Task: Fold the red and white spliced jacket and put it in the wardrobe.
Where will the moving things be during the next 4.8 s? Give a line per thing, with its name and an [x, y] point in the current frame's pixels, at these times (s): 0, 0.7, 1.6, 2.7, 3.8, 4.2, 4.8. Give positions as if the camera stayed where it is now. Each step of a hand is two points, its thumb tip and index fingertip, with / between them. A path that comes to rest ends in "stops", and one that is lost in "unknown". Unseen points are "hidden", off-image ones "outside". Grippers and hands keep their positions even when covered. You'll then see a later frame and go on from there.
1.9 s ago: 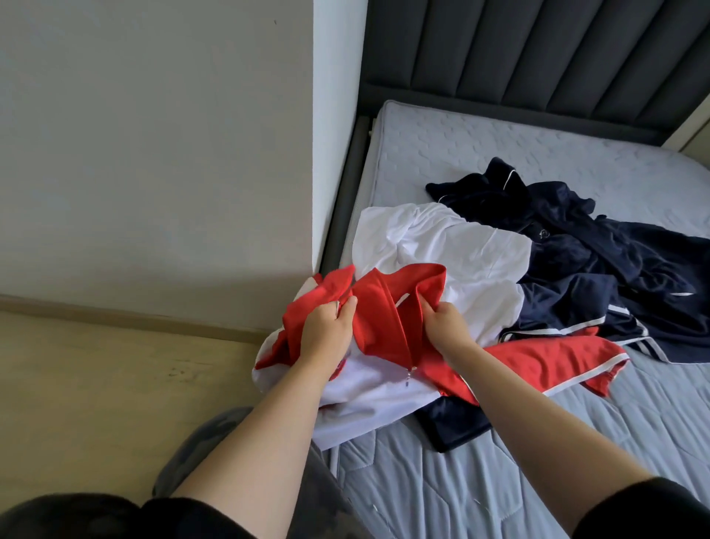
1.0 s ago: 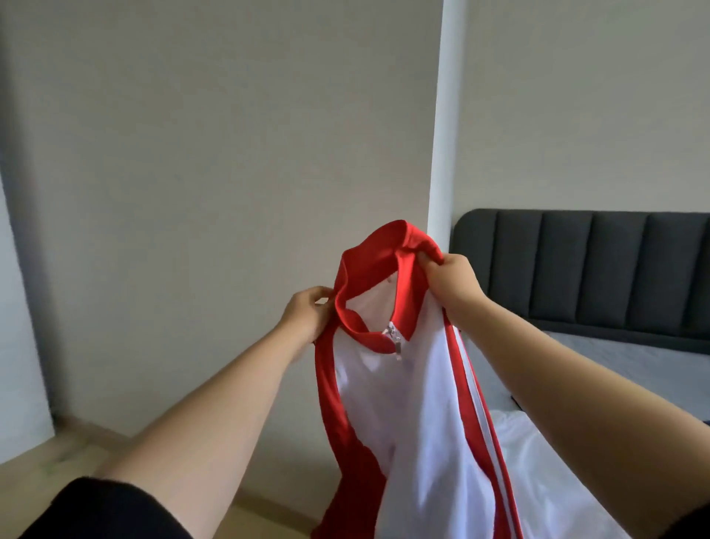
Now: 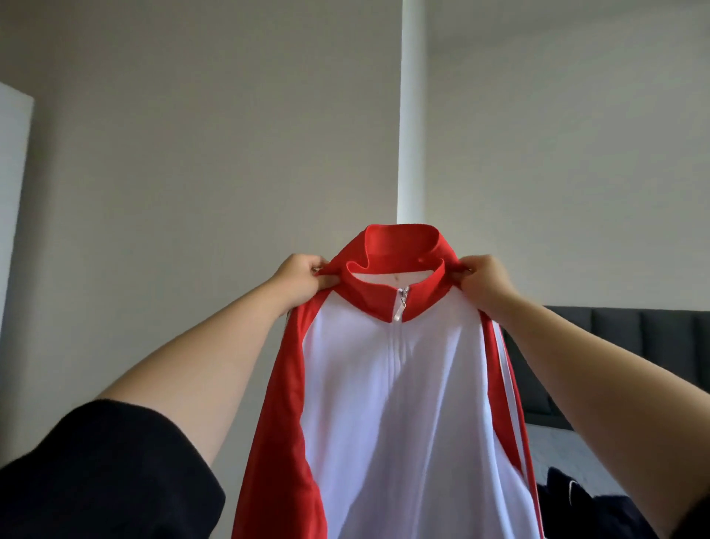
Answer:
red and white jacket: [394, 422] [543, 493] outside outside outside outside outside
left hand: [337, 282]/[339, 277] [451, 335]/[438, 349] [480, 462]/[451, 434] outside outside outside outside
right hand: [453, 277]/[444, 281] [585, 335]/[577, 333] [511, 441]/[529, 432] outside outside outside outside

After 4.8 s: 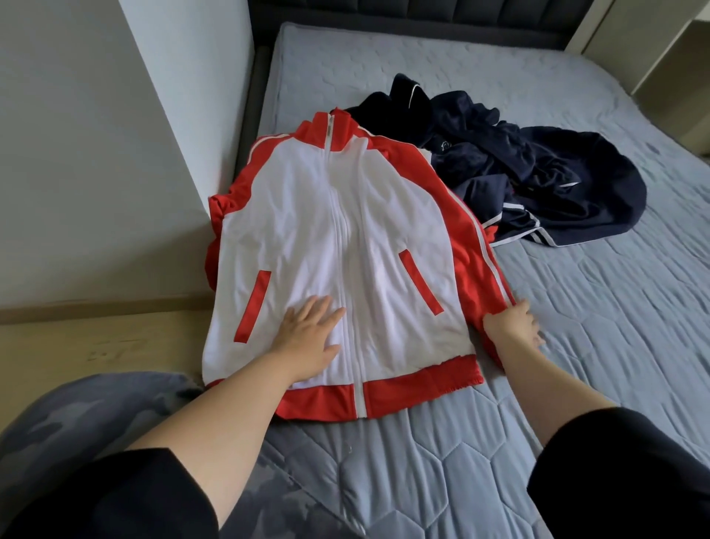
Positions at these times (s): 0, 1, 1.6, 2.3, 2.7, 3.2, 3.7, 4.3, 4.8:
red and white jacket: [349, 267] [333, 271] [337, 268] [343, 269] [337, 266] [337, 270] [331, 270] [337, 260] [331, 252]
left hand: [337, 341]/[341, 302] [287, 302]/[289, 304] [274, 290]/[277, 296] [286, 290]/[282, 290] [300, 329]/[282, 319] [269, 357]/[246, 347] [236, 297]/[227, 277] [206, 252]/[217, 256] [171, 241]/[169, 241]
right hand: [495, 321]/[520, 310] [391, 272]/[393, 279] [413, 224]/[403, 234] [407, 216]/[408, 214] [332, 285]/[343, 252] [294, 317]/[308, 277] [269, 275]/[283, 239] [257, 252]/[272, 227] [259, 255]/[273, 228]

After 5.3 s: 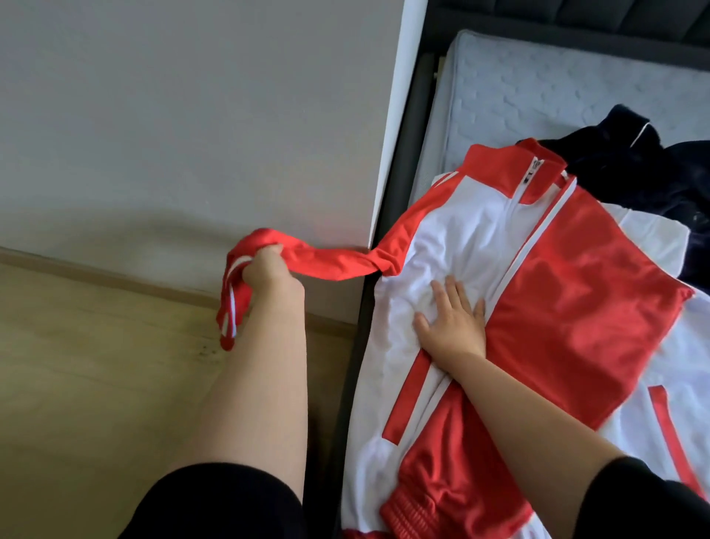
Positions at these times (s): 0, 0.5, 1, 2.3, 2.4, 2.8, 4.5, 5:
red and white jacket: [516, 350] [541, 385] [546, 397] [548, 394] [552, 395] [545, 388] [518, 350] [531, 368]
left hand: [281, 245]/[275, 242] [427, 381]/[438, 330] [416, 365]/[425, 359] [461, 384]/[466, 375] [467, 385]/[473, 376] [451, 370]/[455, 359] [374, 273]/[378, 284] [481, 351]/[465, 310]
right hand: [417, 312]/[432, 279] [608, 294]/[560, 313] [486, 409]/[502, 421] [654, 491]/[628, 479] [679, 502]/[648, 499] [577, 379]/[566, 355] [500, 234]/[495, 237] [538, 373]/[552, 329]

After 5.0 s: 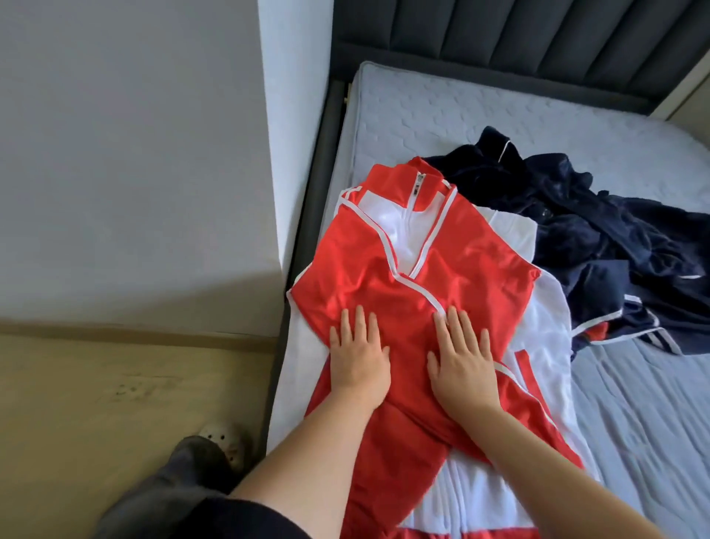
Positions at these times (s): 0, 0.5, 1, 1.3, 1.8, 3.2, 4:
red and white jacket: [427, 350] [435, 364] [438, 364] [437, 366] [442, 378] [438, 363] [442, 366]
left hand: [386, 341]/[372, 307] [381, 387]/[373, 343] [354, 446]/[330, 445] [336, 434]/[323, 439] [360, 423]/[366, 366] [410, 462]/[431, 418] [372, 410]/[357, 414]
right hand: [433, 353]/[441, 314] [454, 396]/[463, 359] [401, 410]/[407, 370] [401, 410]/[408, 370] [453, 430]/[448, 400] [545, 416]/[547, 432] [437, 398]/[428, 396]

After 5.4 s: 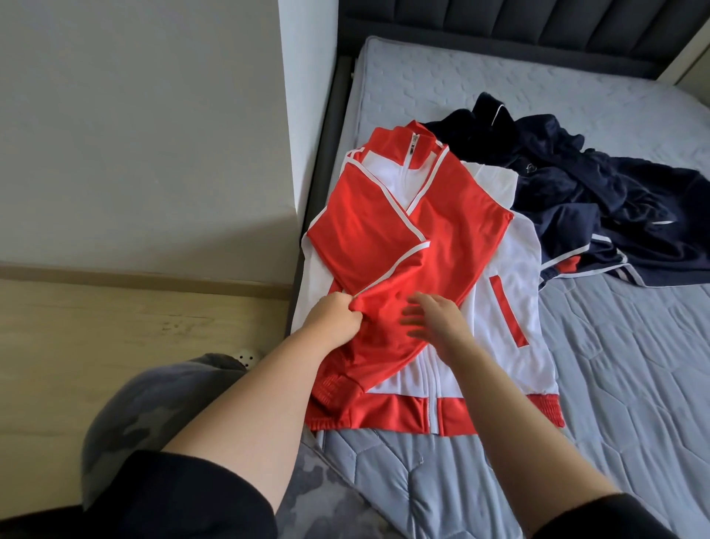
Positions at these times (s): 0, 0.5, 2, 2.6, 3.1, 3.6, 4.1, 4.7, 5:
left hand: [356, 308]/[357, 320] [359, 301]/[369, 304] [387, 341]/[398, 311] [377, 315]/[388, 305] [390, 328]/[400, 326] [383, 327]/[393, 298] [388, 329]/[387, 297] [391, 316]/[389, 285] [407, 326]/[408, 295]
right hand: [411, 296]/[407, 307] [484, 313]/[472, 312] [478, 352]/[458, 343] [453, 357]/[420, 332] [495, 317]/[500, 341] [470, 321]/[471, 293] [433, 344]/[432, 334] [442, 324]/[450, 296] [439, 335]/[449, 305]

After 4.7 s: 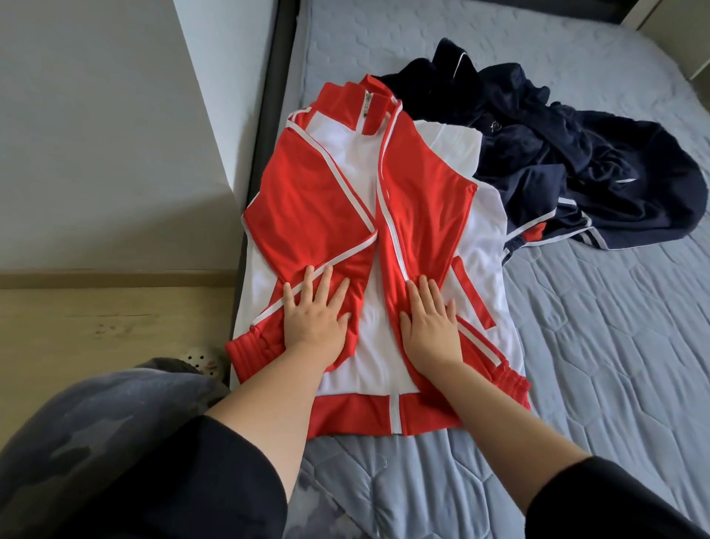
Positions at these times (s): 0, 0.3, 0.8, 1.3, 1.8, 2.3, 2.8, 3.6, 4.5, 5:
red and white jacket: [377, 258] [377, 258] [379, 261] [380, 263] [380, 262] [377, 244] [366, 220] [382, 249] [380, 249] [382, 243]
left hand: [348, 306]/[345, 271] [366, 316]/[366, 280] [302, 307]/[294, 291] [348, 317]/[350, 282] [328, 234]/[328, 195] [297, 126]/[288, 117] [304, 106]/[304, 110] [313, 172]/[298, 173] [294, 149]/[298, 154] [297, 171]/[302, 173]
right hand: [405, 310]/[411, 278] [402, 321]/[411, 287] [351, 343]/[342, 306] [389, 325]/[400, 292] [380, 220]/[387, 199] [399, 119]/[415, 116] [384, 89]/[383, 102] [425, 167]/[423, 179] [414, 129]/[408, 147] [438, 126]/[441, 135]

